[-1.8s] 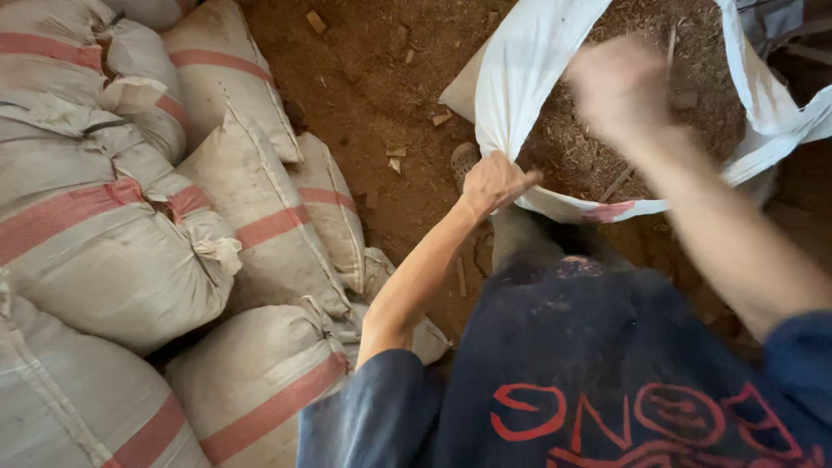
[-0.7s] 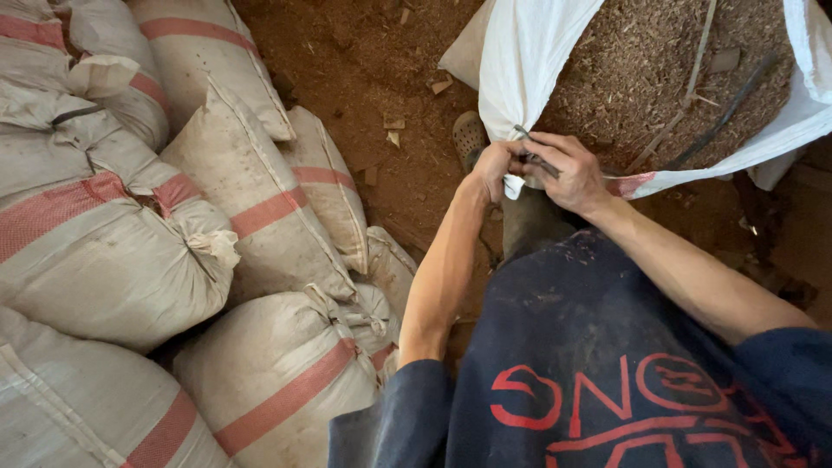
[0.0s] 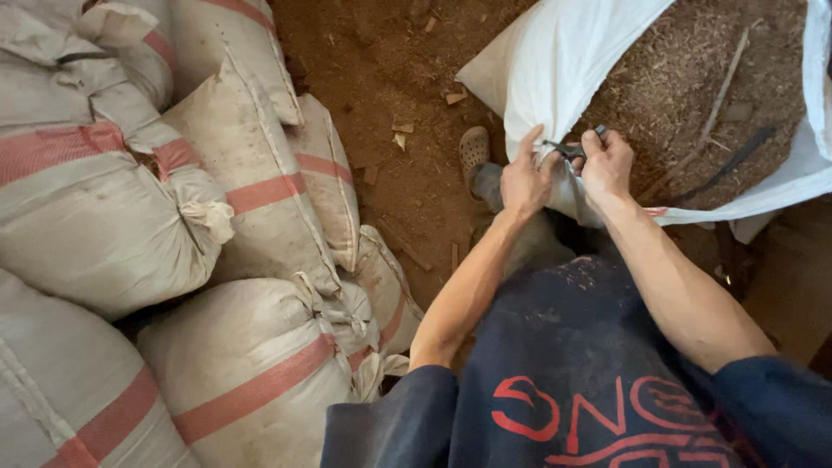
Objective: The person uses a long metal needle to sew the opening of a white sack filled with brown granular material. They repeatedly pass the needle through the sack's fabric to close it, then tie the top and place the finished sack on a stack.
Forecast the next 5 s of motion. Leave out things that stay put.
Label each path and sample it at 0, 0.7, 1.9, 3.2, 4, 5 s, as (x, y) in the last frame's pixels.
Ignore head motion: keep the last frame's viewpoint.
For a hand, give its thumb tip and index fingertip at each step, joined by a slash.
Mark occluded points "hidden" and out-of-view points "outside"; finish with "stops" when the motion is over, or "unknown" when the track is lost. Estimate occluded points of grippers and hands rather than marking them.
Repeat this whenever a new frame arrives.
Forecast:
white sack of brown granular material: (663, 104) (657, 106) (686, 102) (706, 102) (631, 104) (672, 112)
long needle with dark plastic twine: (568, 148) (565, 151) (584, 173) (594, 175) (608, 189) (715, 178)
left hand: (558, 155)/(542, 134) (556, 151)/(553, 136) (538, 109)/(533, 115) (564, 161)/(566, 158) (588, 149)/(594, 148) (583, 152)/(569, 172)
right hand: (588, 131)/(583, 140) (567, 158)/(569, 151) (590, 171)/(594, 185) (599, 195)/(603, 222) (622, 189)/(632, 227) (704, 161)/(669, 153)

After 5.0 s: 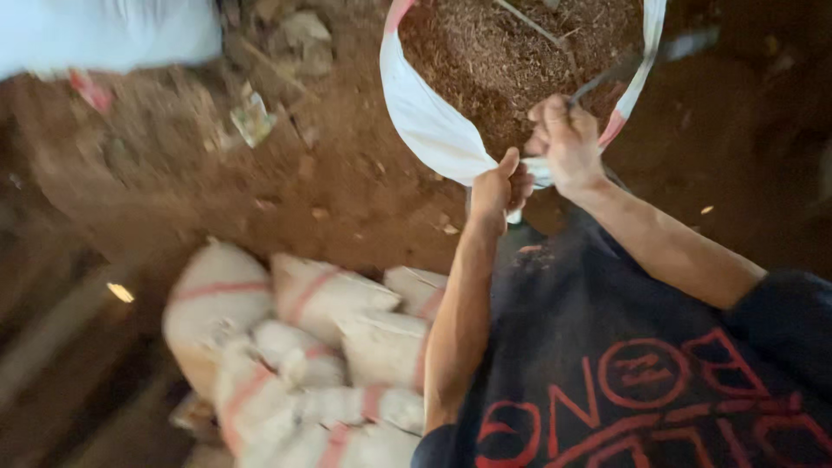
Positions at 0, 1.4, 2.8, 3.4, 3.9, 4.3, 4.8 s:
white sack of brown granular material: (520, 72) (496, 84) (513, 87) (522, 106) (528, 109) (509, 106) (517, 80)
long needle with dark plastic twine: (582, 91) (610, 156) (578, 172) (589, 179) (600, 185) (636, 191) (579, 170)
left hand: (512, 158)/(524, 171) (564, 156)/(558, 177) (576, 167)/(558, 174) (580, 201)/(582, 186) (591, 171)/(576, 149) (595, 167)/(576, 183) (571, 162)/(558, 173)
right hand: (559, 98)/(539, 119) (604, 166)/(604, 172) (573, 171)/(567, 171) (602, 163)/(580, 181) (605, 165)/(590, 161) (659, 177)/(650, 176) (585, 164)/(578, 164)

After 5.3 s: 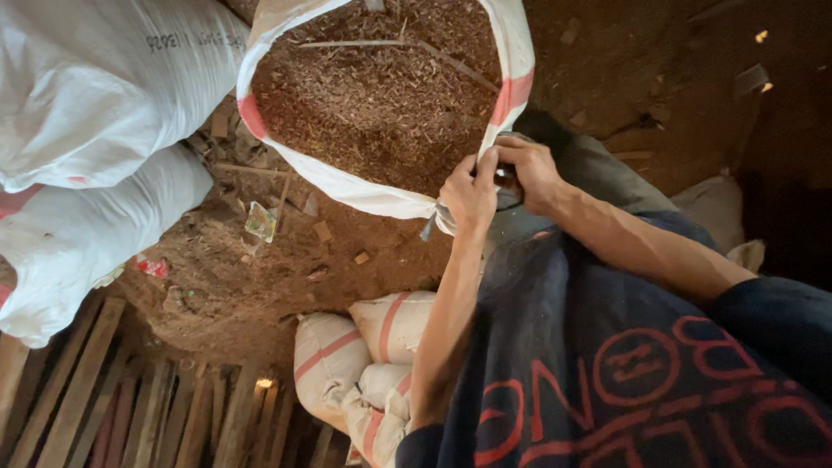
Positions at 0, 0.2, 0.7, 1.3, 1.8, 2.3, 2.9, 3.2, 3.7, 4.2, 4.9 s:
white sack of brown granular material: (387, 97) (382, 99) (412, 115) (422, 113) (390, 133) (404, 91) (379, 71) (381, 69) (392, 65) (402, 67) (390, 78)
long needle with dark plastic twine: (504, 174) (508, 184) (498, 160) (485, 130) (410, 116) (364, 100) (306, 81) (366, 100) (383, 94) (392, 132) (393, 127)
left hand: (490, 150)/(487, 159) (494, 155)/(490, 158) (488, 147)/(490, 141) (464, 131)/(467, 130) (364, 162)/(371, 153) (438, 163)/(434, 167) (397, 140)/(397, 149) (404, 151)/(394, 154) (417, 149)/(409, 151) (419, 158)/(418, 153) (439, 172)/(438, 165)
right hand: (496, 151)/(490, 145) (503, 148)/(496, 149) (528, 130)/(508, 139) (511, 130)/(512, 113) (431, 120)/(442, 123) (383, 90)/(393, 101) (319, 91)/(333, 99) (381, 97)/(395, 102) (401, 92)/(413, 99) (406, 132)/(417, 135) (408, 126)/(419, 128)

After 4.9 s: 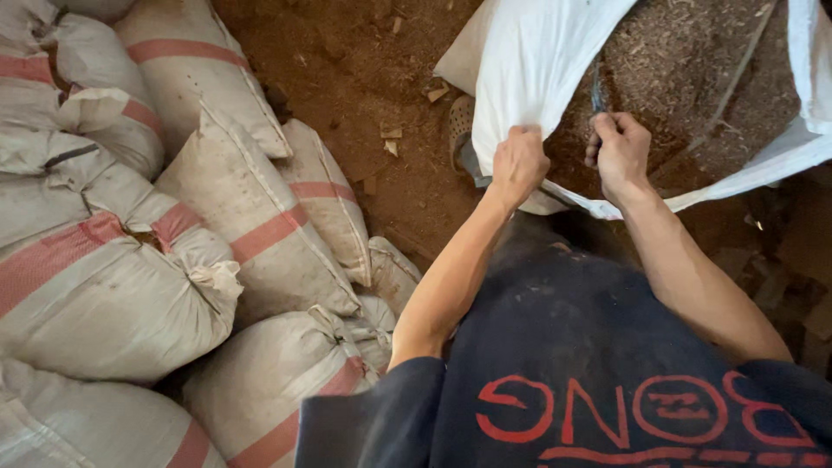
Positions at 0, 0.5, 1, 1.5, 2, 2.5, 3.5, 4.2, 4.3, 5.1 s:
white sack of brown granular material: (657, 91) (655, 83) (643, 90) (626, 85) (625, 83) (640, 105) (646, 112) (637, 101) (636, 103) (650, 93)
long needle with dark plastic twine: (598, 94) (590, 103) (573, 131) (543, 132) (537, 125) (555, 129) (576, 108) (547, 125) (540, 126) (557, 104)
left hand: (535, 146)/(537, 142) (540, 143)/(540, 143) (560, 154)/(554, 132) (554, 143)/(551, 135) (553, 135)/(550, 128) (561, 136)/(533, 94) (542, 128)/(549, 126) (556, 144)/(550, 129) (555, 143)/(549, 128) (539, 83)/(544, 64)
right hand: (600, 113)/(594, 125) (590, 120)/(583, 127) (563, 123)/(560, 112) (564, 106)/(539, 111) (559, 103)/(532, 92) (564, 138)/(554, 116) (576, 121)/(581, 118) (563, 114)/(545, 117) (559, 115)/(541, 118) (582, 102)/(579, 106)

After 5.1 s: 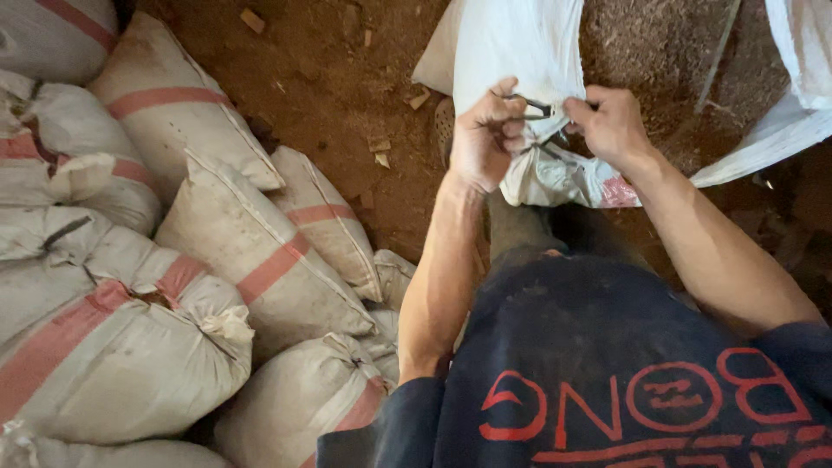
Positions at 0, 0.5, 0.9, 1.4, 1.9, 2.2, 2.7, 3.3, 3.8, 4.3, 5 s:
white sack of brown granular material: (630, 85) (631, 64) (617, 33) (578, 43) (627, 83) (616, 82) (596, 63) (576, 67) (576, 62) (582, 68) (589, 85)
long needle with dark plastic twine: (536, 108) (578, 26) outside outside (770, 153) (768, 185) (715, 213) (691, 208) (681, 209) (645, 189) (630, 182)
left hand: (513, 95)/(516, 71) outside (574, 157)/(553, 110) (576, 134)/(560, 104) (560, 136)/(545, 121) (557, 139)/(551, 113) (616, 160)/(599, 153) (604, 170)/(569, 171) (602, 181)/(562, 187) (597, 194)/(574, 192) (619, 173)/(600, 174)
right hand: (562, 100)/(560, 102) (565, 63)/(557, 82) outside outside (750, 168)/(744, 204) (762, 203)/(741, 220) (697, 223)/(681, 225) (676, 217)/(663, 219) (665, 218)/(652, 217) (637, 206)/(629, 209) (617, 182)/(608, 179)

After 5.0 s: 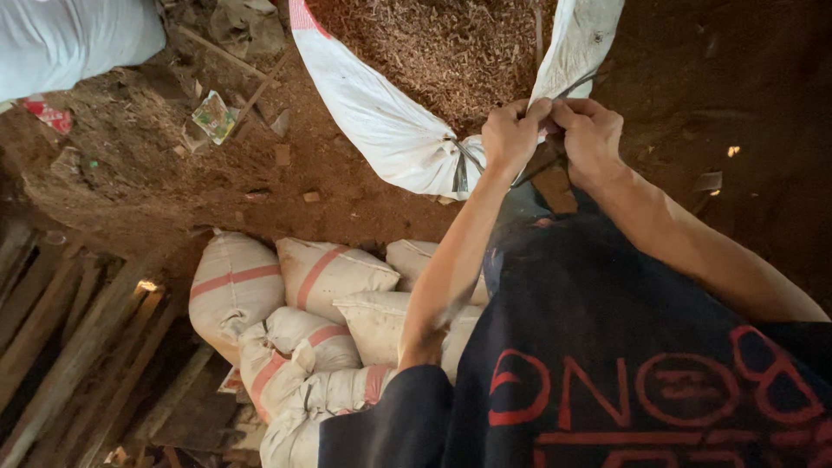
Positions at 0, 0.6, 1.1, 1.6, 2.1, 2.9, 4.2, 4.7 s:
white sack of brown granular material: (449, 78) (458, 79) (456, 55) (449, 55) (440, 48) (450, 58) (459, 66) (444, 34)
long needle with dark plastic twine: (569, 91) (572, 133) (563, 127) (598, 135) (592, 84) (567, 90) (462, 67) (411, 111)
left hand: (545, 101)/(541, 109) (568, 130)/(562, 129) (558, 122)/(552, 109) (568, 95)/(549, 106) (547, 102)/(528, 134) (539, 110)/(528, 124) (459, 62)/(444, 55) (424, 111)/(418, 111)
right hand: (555, 105)/(548, 108) (567, 116)/(548, 123) (562, 125)/(550, 119) (624, 120)/(623, 119) (596, 106)/(589, 108) (548, 114)/(540, 116) (544, 100)/(543, 78) (473, 101)/(479, 107)

